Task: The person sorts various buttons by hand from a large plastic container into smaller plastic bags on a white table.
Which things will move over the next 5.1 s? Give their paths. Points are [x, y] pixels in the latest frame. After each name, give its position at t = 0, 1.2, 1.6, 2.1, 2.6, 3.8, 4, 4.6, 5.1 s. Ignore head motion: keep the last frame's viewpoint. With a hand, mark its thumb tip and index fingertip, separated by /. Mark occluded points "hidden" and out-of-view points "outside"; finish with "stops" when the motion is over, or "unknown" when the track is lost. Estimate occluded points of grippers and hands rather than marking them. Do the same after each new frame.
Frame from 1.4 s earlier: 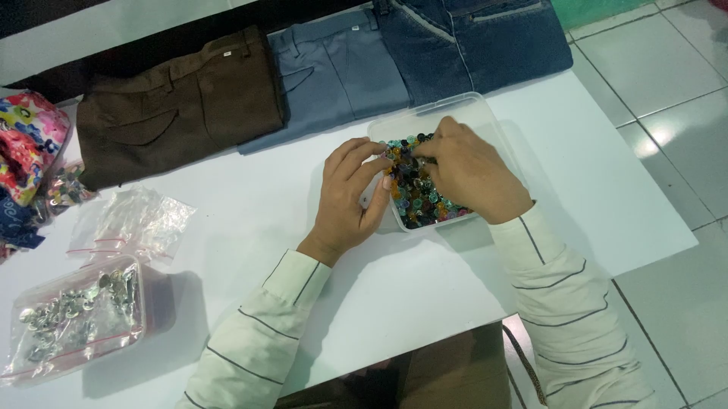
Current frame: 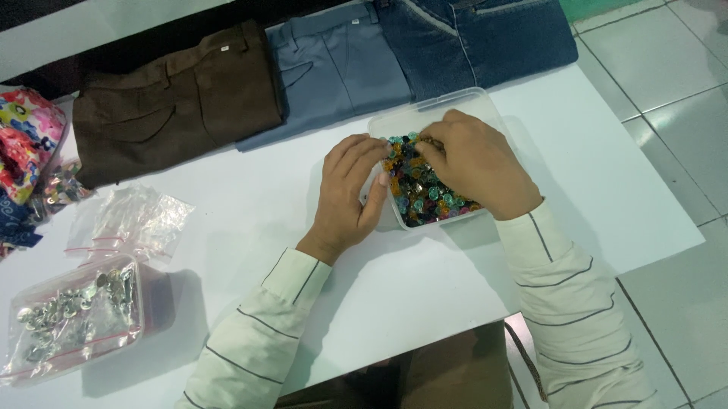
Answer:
left hand: [382, 173]/[393, 151] [371, 169]/[390, 150] [373, 169]/[390, 150] [374, 168]/[389, 151] [374, 168]/[391, 150] [460, 200]/[450, 169] [427, 171]/[421, 163] [412, 158]/[421, 163] [417, 150]/[431, 160]
right hand: [427, 146]/[426, 140] [416, 181]/[402, 174] [415, 191]/[404, 191] [449, 138]/[440, 126] [436, 158]/[438, 143] [515, 54]/[526, 110] [526, 52]/[531, 107] [523, 51]/[534, 104] [517, 56]/[530, 101]

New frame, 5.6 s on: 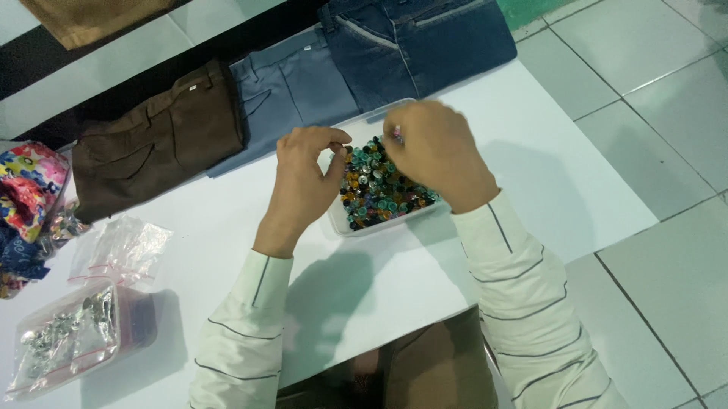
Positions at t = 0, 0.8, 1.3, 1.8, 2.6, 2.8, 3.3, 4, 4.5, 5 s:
dark round button: [347, 147] [336, 150] [337, 149] [338, 149] [334, 150] [311, 163] [237, 244] [255, 244] stops
dark round button: hidden hidden [377, 147] [358, 142] [346, 145] [323, 157] [250, 235] [265, 241] stops
left hand: [339, 153]/[352, 141] [326, 154]/[335, 144] [327, 155]/[336, 143] [328, 157]/[334, 143] [326, 157]/[331, 146] [301, 171]/[305, 160] [228, 255]/[230, 244] [241, 255]/[247, 244] [227, 256]/[235, 246] [234, 259]/[236, 247]
right hand: [390, 134]/[394, 144] [385, 175]/[386, 174] [371, 154]/[363, 145] [350, 142]/[342, 142] [339, 148]/[327, 143] [313, 163]/[301, 160] [237, 247]/[230, 243] [262, 255]/[252, 251] [255, 265]/[249, 257] [259, 266]/[255, 256]

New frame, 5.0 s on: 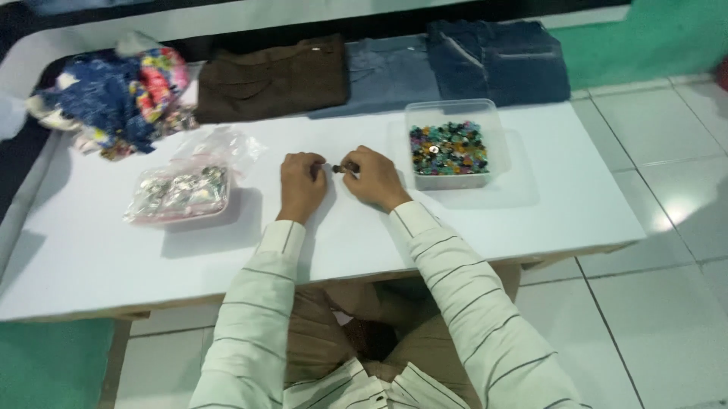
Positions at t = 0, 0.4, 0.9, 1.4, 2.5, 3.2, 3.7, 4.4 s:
left hand: [318, 171]/[323, 162] [318, 179]/[323, 166] [327, 169]/[340, 154] [412, 131]/[421, 124] [431, 125]/[439, 118] [420, 131]/[432, 126] [418, 130]/[433, 123] [415, 113]/[437, 111]
right hand: [346, 175]/[343, 168] [347, 173]/[343, 167] [364, 192]/[360, 176] [443, 133]/[438, 124] [448, 118]/[438, 116] [455, 149]/[444, 147] [469, 139]/[462, 136] [444, 126]/[438, 120]

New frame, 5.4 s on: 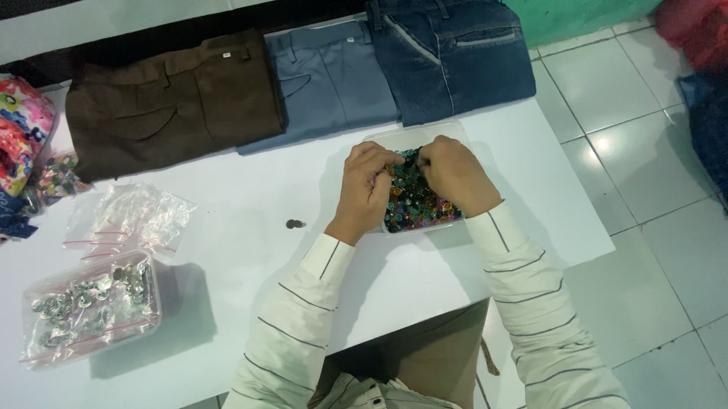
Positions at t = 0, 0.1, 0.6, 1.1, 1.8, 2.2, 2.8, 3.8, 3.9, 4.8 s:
dark round button: hidden [398, 162] [403, 163] [404, 165] [402, 166] [397, 172] [349, 210] [290, 239] [289, 240] [296, 233]
shiny dark button: hidden hidden hidden hidden [411, 166] [404, 168] [357, 202] [298, 235] [299, 234] [306, 230]
left hand: [384, 170]/[405, 163] [389, 172]/[405, 163] [403, 169]/[408, 162] [400, 170]/[405, 165] [396, 170]/[400, 169] [390, 176]/[395, 169] [345, 215]/[348, 210] [287, 247]/[287, 239] [288, 248]/[287, 239] [292, 264]/[289, 268]
right hand: [428, 165]/[423, 161] [421, 166]/[418, 163] [416, 167]/[409, 157] [421, 169]/[415, 166] [415, 170]/[413, 167] [410, 176]/[405, 172] [363, 208]/[356, 201] [302, 242]/[300, 239] [303, 242]/[300, 238] [321, 254]/[316, 242]

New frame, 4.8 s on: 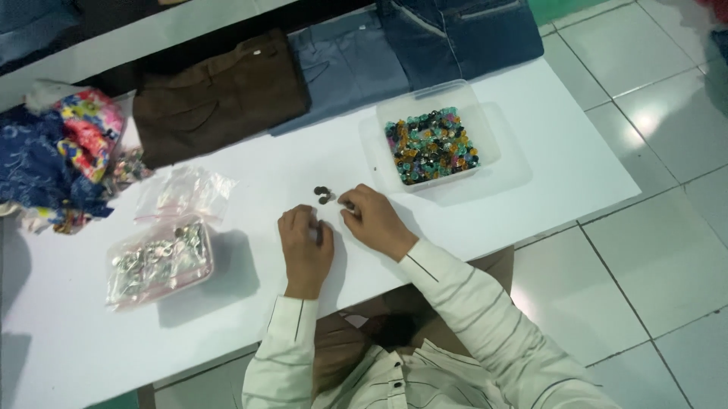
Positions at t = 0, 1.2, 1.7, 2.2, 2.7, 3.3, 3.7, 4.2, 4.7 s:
dark round button: hidden hidden hidden hidden hidden [416, 115] [405, 113] [396, 116] [395, 117]
left hand: [320, 224]/[317, 227] [374, 172]/[378, 167] [385, 170]/[387, 167] [382, 173]/[384, 169] [384, 169]/[387, 161] [411, 122]/[417, 110] [402, 119]/[407, 109] [391, 120]/[397, 116] [390, 120]/[395, 112]
right hand: [345, 211]/[340, 202] [419, 149]/[419, 152] [435, 142]/[433, 139] [441, 136]/[440, 137] [435, 131]/[431, 132] [422, 118]/[414, 116] [440, 127]/[429, 120] [445, 135]/[437, 141] [452, 130]/[442, 133]

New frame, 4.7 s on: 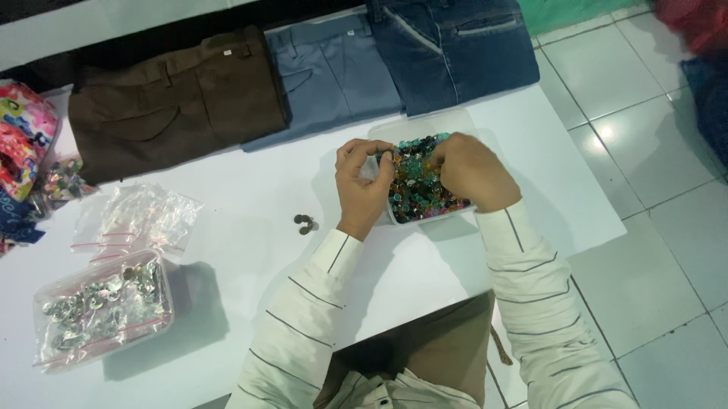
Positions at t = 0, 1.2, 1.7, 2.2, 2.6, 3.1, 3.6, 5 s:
dark round button: [391, 151] [391, 145] [388, 143] [387, 145] [388, 143] [392, 146] [393, 147] [308, 226]
small shiny button: hidden hidden hidden hidden [406, 139] [399, 146] [400, 147] [310, 227]
left hand: [385, 154]/[391, 145] [385, 147]/[389, 141] [384, 147]/[389, 141] [382, 149]/[386, 143] [384, 147]/[388, 138] [387, 148]/[388, 143] [392, 151]/[390, 148] [307, 233]/[307, 227]
right hand: [448, 163]/[436, 164] [441, 140]/[435, 151] [437, 145]/[429, 148] [428, 151]/[426, 154] [414, 139]/[409, 137] [406, 152]/[401, 148] [408, 151]/[399, 146] [312, 231]/[309, 232]

